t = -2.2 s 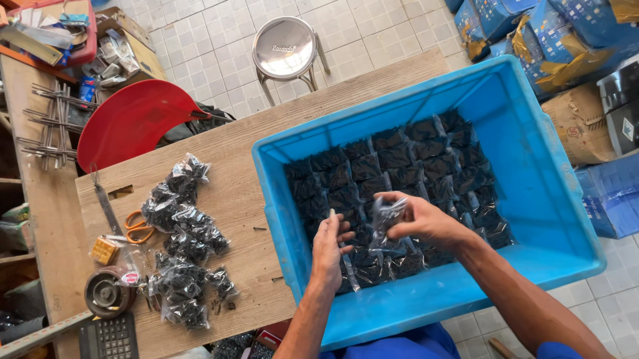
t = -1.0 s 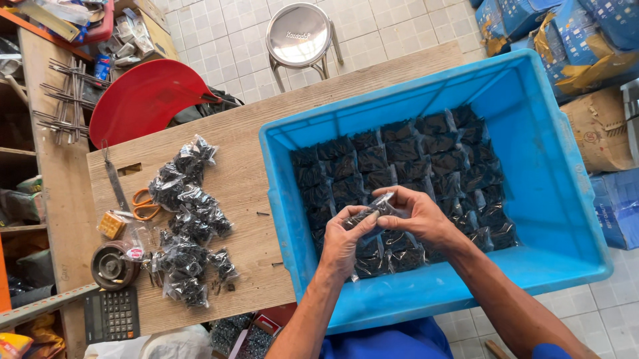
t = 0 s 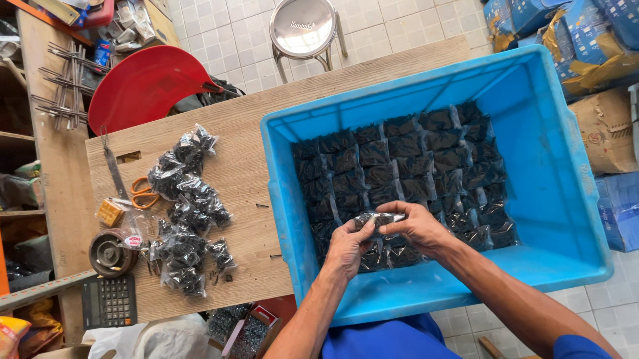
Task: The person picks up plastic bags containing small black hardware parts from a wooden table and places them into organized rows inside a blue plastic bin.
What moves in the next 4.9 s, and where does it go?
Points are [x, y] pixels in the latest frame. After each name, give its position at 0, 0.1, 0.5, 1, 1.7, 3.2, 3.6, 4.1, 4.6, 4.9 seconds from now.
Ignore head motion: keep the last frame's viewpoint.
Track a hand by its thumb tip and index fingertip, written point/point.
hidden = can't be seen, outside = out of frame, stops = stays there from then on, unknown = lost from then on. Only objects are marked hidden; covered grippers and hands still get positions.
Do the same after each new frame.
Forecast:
small plastic bag of black screws: [377, 219] [374, 219] [367, 215] [350, 208] [349, 205] hidden hidden hidden hidden hidden
small plastic bag of black screws: [200, 142] [200, 142] [200, 142] [200, 142] [200, 142] [191, 174] [291, 204] [363, 218] [391, 226] [384, 210]
left hand: [378, 215]/[375, 220] [371, 213]/[371, 222] [376, 217]/[368, 220] [346, 209]/[339, 211] [340, 205]/[334, 206] [164, 199]/[155, 193] [287, 209]/[281, 206] [363, 234]/[355, 209] [364, 231]/[376, 225] [381, 238]/[386, 229]
right hand: [376, 230]/[378, 210] [373, 231]/[374, 222] [367, 225]/[369, 214] [356, 211]/[364, 206] [359, 203]/[357, 192] [199, 183]/[197, 172] [293, 218]/[297, 194] [364, 232]/[366, 211] [390, 243]/[389, 210] [392, 230]/[399, 201]

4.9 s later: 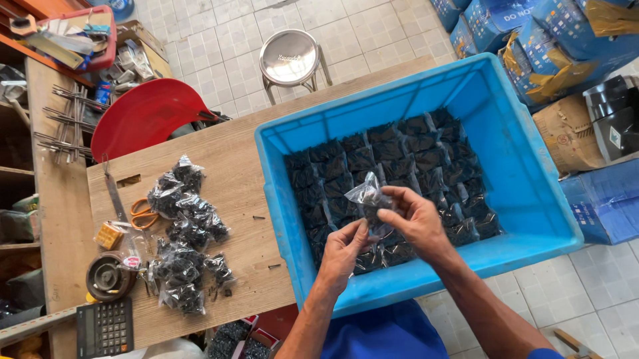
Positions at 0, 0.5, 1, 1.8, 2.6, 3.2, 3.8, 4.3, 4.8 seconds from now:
small plastic bag of black screws: [368, 199] [366, 207] [383, 203] [370, 203] [356, 206] [364, 217] [351, 233] [321, 221] [318, 218]
left hand: [368, 225]/[372, 219] [367, 216]/[369, 211] [363, 212]/[369, 203] [373, 212]/[366, 208] [368, 215]/[355, 198] [365, 215]/[360, 214] [340, 220]/[346, 233] [321, 213]/[312, 227] [307, 219]/[308, 226]
right hand: [377, 214]/[381, 189] [375, 228]/[375, 198] [371, 218]/[373, 205] [369, 211]/[373, 185] [365, 199]/[364, 200] [366, 224]/[364, 212] [355, 229]/[359, 230] [337, 212]/[334, 210] [329, 218]/[328, 213]

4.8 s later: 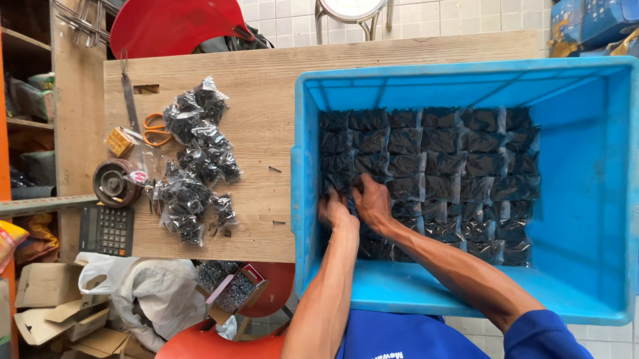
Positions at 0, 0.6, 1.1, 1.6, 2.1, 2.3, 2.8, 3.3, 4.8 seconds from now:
small plastic bag of black screws: [210, 98] [210, 98] [210, 98] [210, 98] [211, 99] [202, 99] [279, 160] [424, 193] [476, 213]
left hand: [330, 182]/[327, 189] [364, 185]/[347, 168] [378, 196]/[351, 173] [207, 133]/[204, 126] [170, 176]/[176, 179] [170, 160]/[178, 161] [270, 162]/[270, 152] [422, 192]/[413, 192] [466, 215]/[460, 201]
right hand: [353, 190]/[354, 184] [369, 191]/[368, 166] [378, 192]/[381, 163] [225, 142]/[211, 114] [190, 109]/[202, 104] [191, 114]/[197, 101] [275, 186]/[293, 129] [415, 203]/[421, 182] [471, 221]/[483, 208]

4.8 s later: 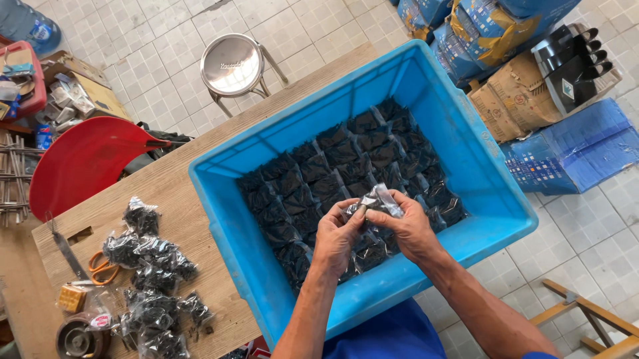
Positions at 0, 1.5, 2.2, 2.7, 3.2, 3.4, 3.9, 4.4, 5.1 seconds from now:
small plastic bag of black screws: [373, 204] [385, 201] [449, 202] hidden hidden hidden hidden hidden hidden
small plastic bag of black screws: [142, 216] [142, 216] [142, 216] [142, 216] [142, 216] [127, 220] [152, 210] [183, 248] [350, 224]
left hand: [363, 211]/[359, 201] [383, 209]/[377, 212] [376, 203]/[370, 206] [349, 203]/[345, 202] [164, 268]/[172, 262] [141, 304]/[148, 301] [134, 319]/[141, 314] [163, 267]/[161, 260] [347, 238]/[349, 235]
right hand: [364, 214]/[371, 198] [389, 194]/[387, 201] [437, 175]/[445, 187] [392, 172]/[428, 163] [131, 223]/[129, 206] [110, 228]/[109, 227] [135, 218]/[131, 207] [148, 279]/[142, 253] [350, 232]/[351, 215]

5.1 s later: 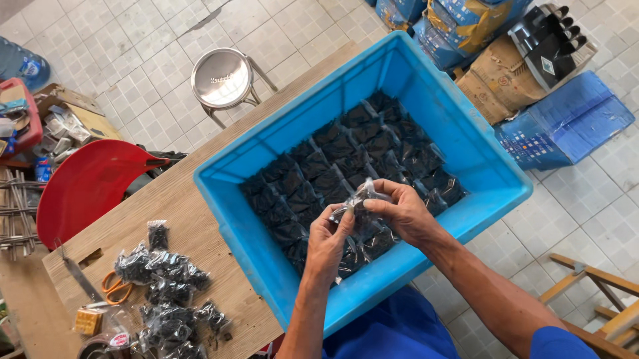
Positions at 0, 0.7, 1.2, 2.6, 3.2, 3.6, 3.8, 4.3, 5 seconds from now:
small plastic bag of black screws: [356, 202] [360, 198] [367, 202] [370, 202] [368, 200] [364, 201] [362, 203] [364, 204] [361, 197]
left hand: [356, 210]/[358, 209] [365, 190]/[373, 180] [375, 214]/[376, 205] [359, 216]/[361, 222] [360, 212]/[361, 223] [360, 211]/[361, 215] [356, 211]/[357, 217] [353, 209]/[356, 219] [358, 205]/[361, 203]
right hand: [358, 204]/[357, 190] [369, 224]/[374, 186] [377, 196]/[376, 179] [366, 215]/[372, 187] [366, 216]/[371, 188] [368, 215]/[368, 191] [365, 214]/[364, 192] [359, 212]/[366, 190] [370, 200]/[369, 188]

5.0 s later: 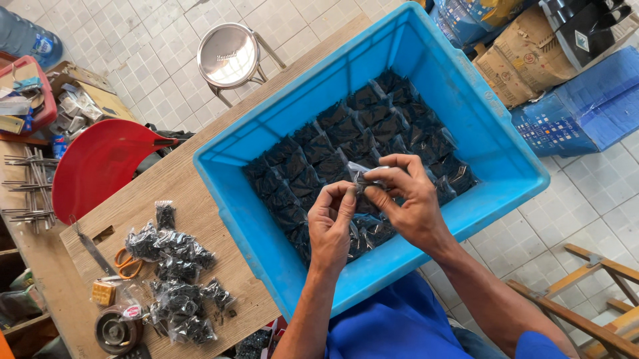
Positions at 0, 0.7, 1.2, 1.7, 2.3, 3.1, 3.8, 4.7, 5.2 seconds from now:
small plastic bag of black screws: [363, 182] [358, 192] [374, 184] [389, 184] [408, 183] [399, 178] hidden hidden hidden
small plastic bag of black screws: [165, 214] [165, 214] [165, 214] [165, 214] [165, 214] [165, 214] [165, 214] [131, 274] [236, 258]
left hand: [358, 192]/[361, 189] [378, 206]/[350, 173] [377, 191]/[365, 179] [386, 189]/[382, 190] [405, 189]/[394, 186] [397, 184]/[397, 174] [153, 269]/[158, 264] [108, 288]/[128, 268] [248, 266]/[241, 239]
right hand: [370, 187]/[369, 174] [379, 180]/[375, 164] [378, 196]/[380, 171] [391, 179]/[390, 183] [415, 183]/[417, 177] [400, 175]/[401, 161] [168, 240]/[180, 230] [136, 283]/[137, 271] [245, 251]/[249, 246]

